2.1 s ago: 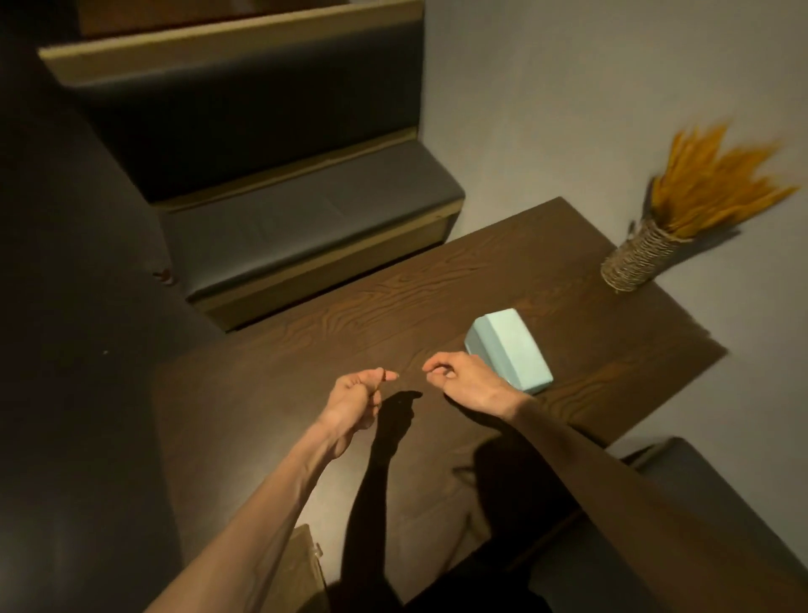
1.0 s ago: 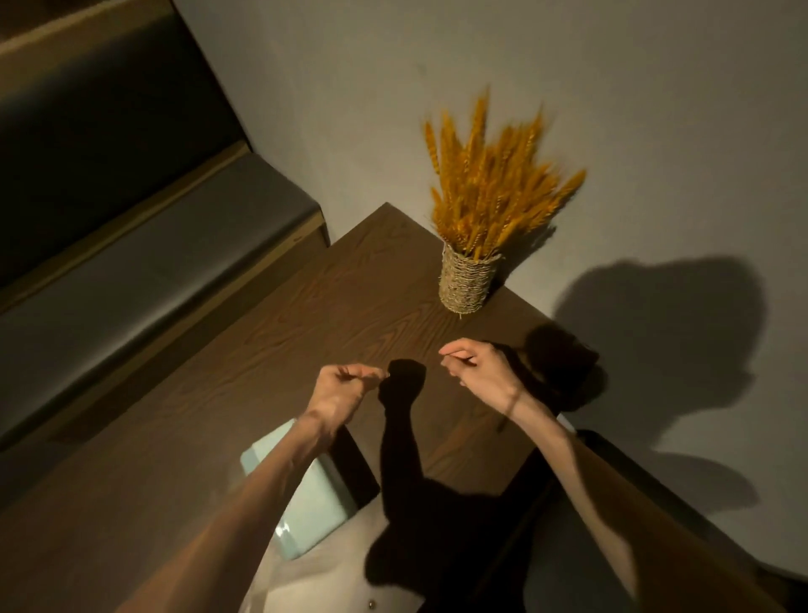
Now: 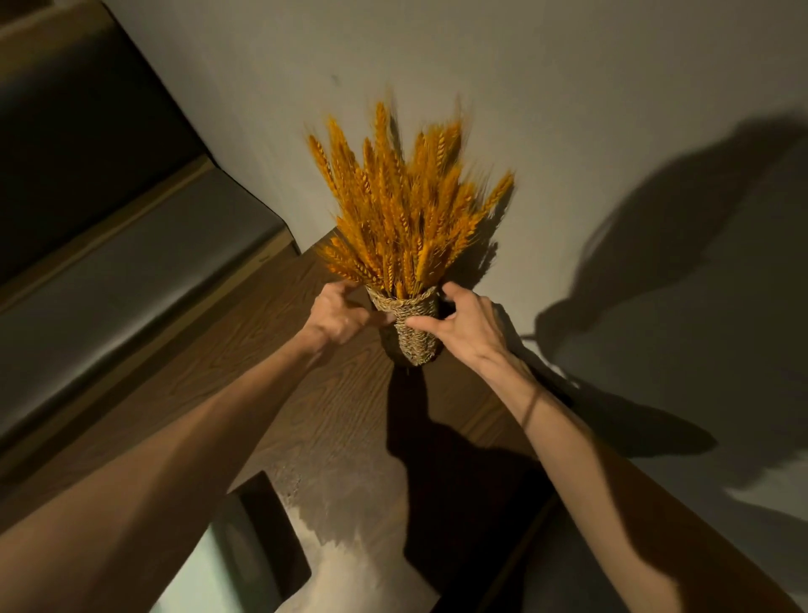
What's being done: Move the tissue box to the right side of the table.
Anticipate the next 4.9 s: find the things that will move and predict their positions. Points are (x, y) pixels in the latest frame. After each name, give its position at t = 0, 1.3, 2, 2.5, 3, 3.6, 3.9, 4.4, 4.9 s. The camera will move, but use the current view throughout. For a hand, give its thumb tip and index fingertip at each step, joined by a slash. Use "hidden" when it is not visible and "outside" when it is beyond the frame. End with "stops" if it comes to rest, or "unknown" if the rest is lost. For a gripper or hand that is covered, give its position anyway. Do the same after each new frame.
mint green tissue box: (221, 562) (221, 562) (221, 562) (221, 562) (221, 562) (221, 562) (221, 562) (201, 570) (202, 550)
woven vase of dried wheat: (407, 259) outside outside outside outside stops
left hand: (402, 316)/(371, 287) outside outside outside outside outside outside (212, 581)/outside (200, 564)/(155, 605)
right hand: (402, 317)/(433, 299) outside outside outside outside outside/(142, 557) outside/(231, 532) (248, 610)/(243, 545) (264, 557)/(265, 528)

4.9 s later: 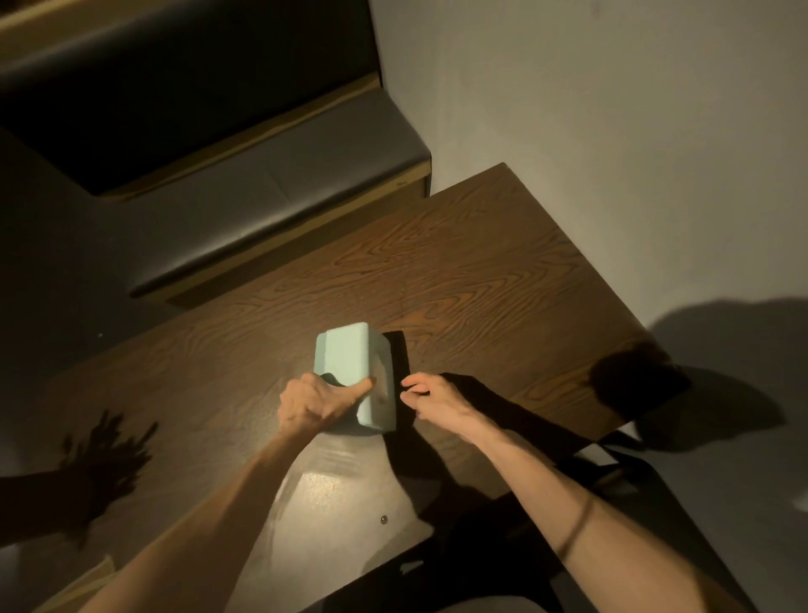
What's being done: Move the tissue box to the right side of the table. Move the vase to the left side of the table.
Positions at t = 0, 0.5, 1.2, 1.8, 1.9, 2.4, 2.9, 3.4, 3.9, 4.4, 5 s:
mint green tissue box: (355, 377) (437, 270) (525, 257) (537, 266) (540, 265) (540, 265) hidden hidden hidden hidden hidden
folded brown cloth: (76, 589) (76, 589) (76, 589) (76, 589) (76, 589) (76, 589) (76, 589) outside outside outside outside
left hand: (368, 378)/(325, 395) (430, 273)/(431, 306) (531, 265)/(526, 295) (470, 296)/(475, 320) (436, 301)/(443, 327) (240, 405)/(241, 429) outside outside outside outside outside
right hand: (404, 395)/(402, 379) (472, 271)/(468, 273) (559, 247)/(555, 252) (517, 255)/(522, 241) (479, 262)/(480, 247) (281, 355)/(272, 340) (126, 589)/(124, 573) outside/(75, 564) outside/(85, 612) outside outside

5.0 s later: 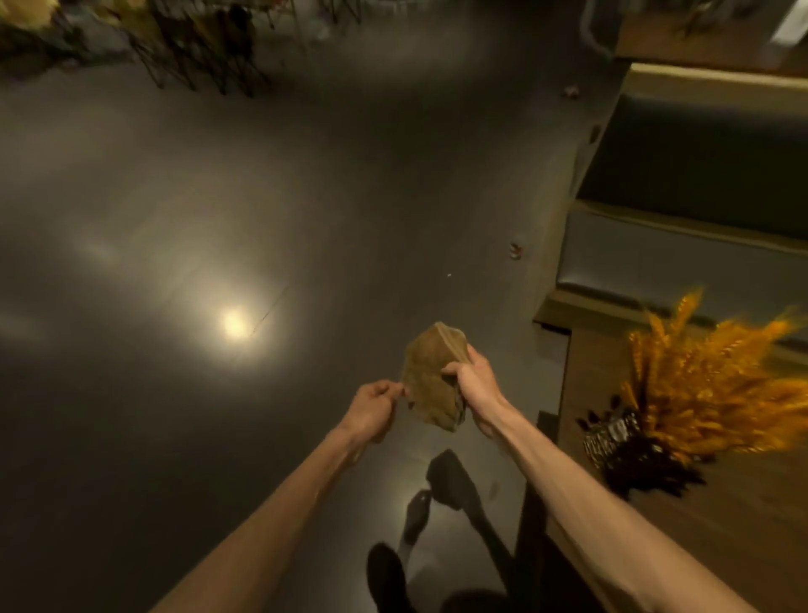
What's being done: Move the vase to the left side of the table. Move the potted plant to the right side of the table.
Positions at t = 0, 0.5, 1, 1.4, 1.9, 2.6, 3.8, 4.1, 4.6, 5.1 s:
folded brown cloth: (436, 375) (378, 260) (367, 109) (403, 42) outside outside (647, 38) (654, 42) (652, 48) (661, 48)
left hand: (394, 385)/(409, 394) (305, 244)/(313, 258) (337, 85)/(338, 112) (382, 24)/(383, 49) outside outside (646, 13)/(648, 16) (653, 22)/(648, 30) (654, 27)/(655, 31) (677, 8)/(683, 8)
right hand: (445, 374)/(439, 345) (383, 247)/(372, 224) (369, 76)/(365, 65) (411, 7)/(408, 7) outside outside (659, 22)/(656, 24) (658, 23)/(658, 33) (660, 40)/(658, 46) (691, 12)/(688, 16)

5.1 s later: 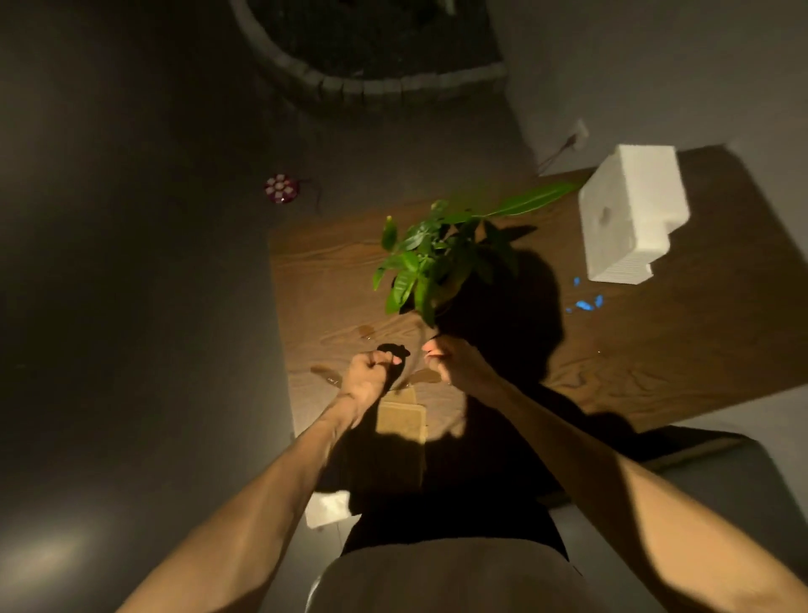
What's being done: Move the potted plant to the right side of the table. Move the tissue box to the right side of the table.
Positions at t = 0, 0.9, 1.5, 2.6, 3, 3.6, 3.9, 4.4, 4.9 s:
green plant in an orange pot: (442, 268) (442, 262) (484, 187) outside outside outside stops
left hand: (389, 363)/(404, 364) (457, 305)/(421, 293) (498, 230)/(449, 208) outside (787, 220)/(767, 194) (743, 237)/(734, 236) (724, 229)/(713, 230) (670, 183)/(630, 195) (670, 210)/(638, 216)
right hand: (430, 361)/(424, 352) (468, 293)/(466, 272) (500, 227)/(497, 199) outside (796, 231)/(799, 223) (777, 244)/(788, 236) (740, 270)/(741, 260) (686, 204)/(681, 198) (684, 195)/(678, 182)

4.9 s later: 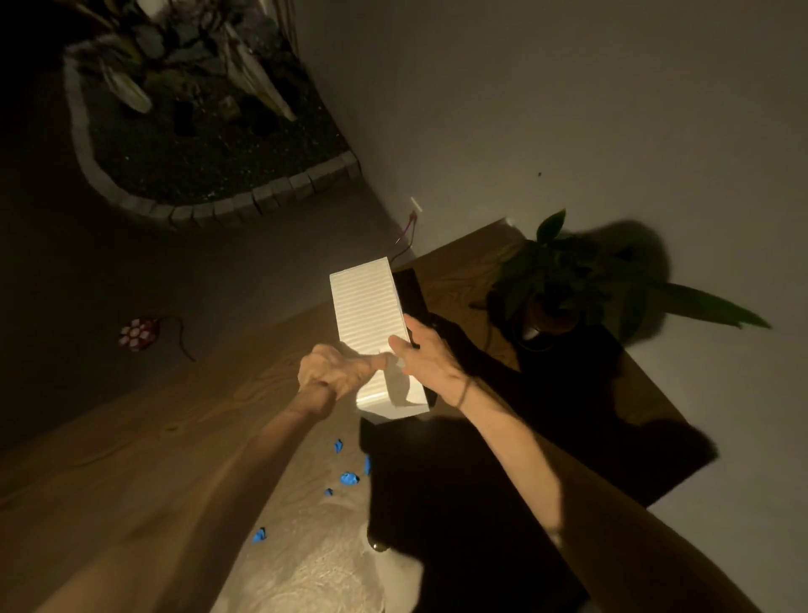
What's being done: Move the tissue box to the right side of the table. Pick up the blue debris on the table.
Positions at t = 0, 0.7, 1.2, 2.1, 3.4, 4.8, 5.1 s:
folded brown cloth: outside outside outside outside outside (564, 428) (524, 401)
white ribbed tissue box: (377, 336) (439, 292) (438, 283) stops
left hand: (379, 361)/(354, 370) (443, 310)/(421, 314) (315, 371)/(323, 367) outside outside (493, 460)/(506, 455) (455, 450)/(463, 441)
right hand: (388, 339)/(396, 315) (462, 296)/(459, 282) (368, 335)/(352, 318) outside outside (530, 444)/(543, 438) (506, 413)/(506, 406)

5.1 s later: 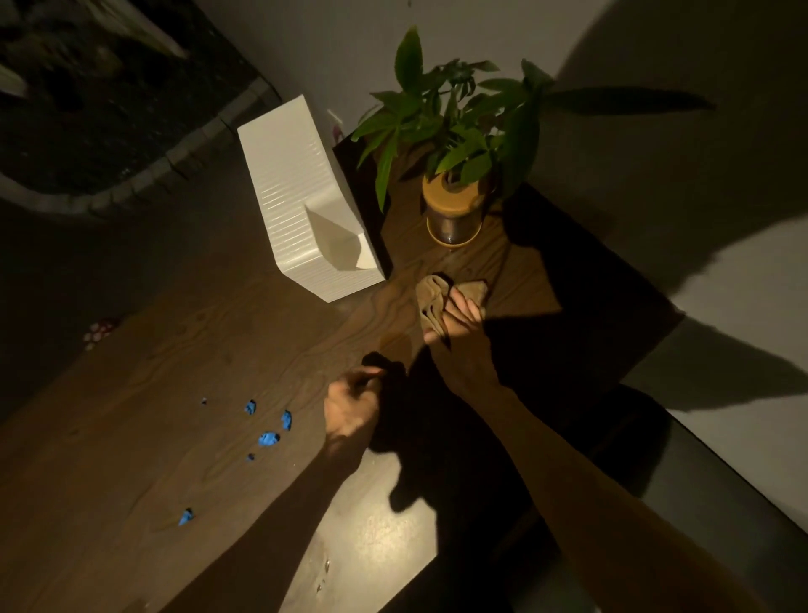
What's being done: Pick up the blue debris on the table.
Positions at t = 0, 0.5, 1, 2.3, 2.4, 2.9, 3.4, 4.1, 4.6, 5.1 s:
folded brown cloth: (449, 307) (365, 383) (321, 329) (267, 333) (262, 335) (270, 337) stops
blue crumpled scrap: (268, 439) (268, 439) hidden hidden hidden (219, 460) (157, 518) hidden hidden hidden
small blue scrap: (250, 407) (250, 407) (250, 407) hidden hidden (209, 467) hidden hidden hidden hidden
left hand: (371, 382)/(381, 370) (304, 431)/(316, 415) (250, 451)/(259, 435) (277, 411)/(259, 389) (272, 417)/(267, 411) (204, 450)/(193, 469) (149, 487)/(147, 520) (149, 525)/(165, 536) outside outside
right hand: (426, 326)/(433, 318) (362, 426)/(349, 387) (306, 348)/(309, 308) (247, 362)/(253, 321) (241, 366)/(249, 326) (270, 417)/(276, 404) (194, 406)/(191, 388) (250, 465)/(246, 467) (207, 509)/(200, 501) (197, 532)/(185, 552)

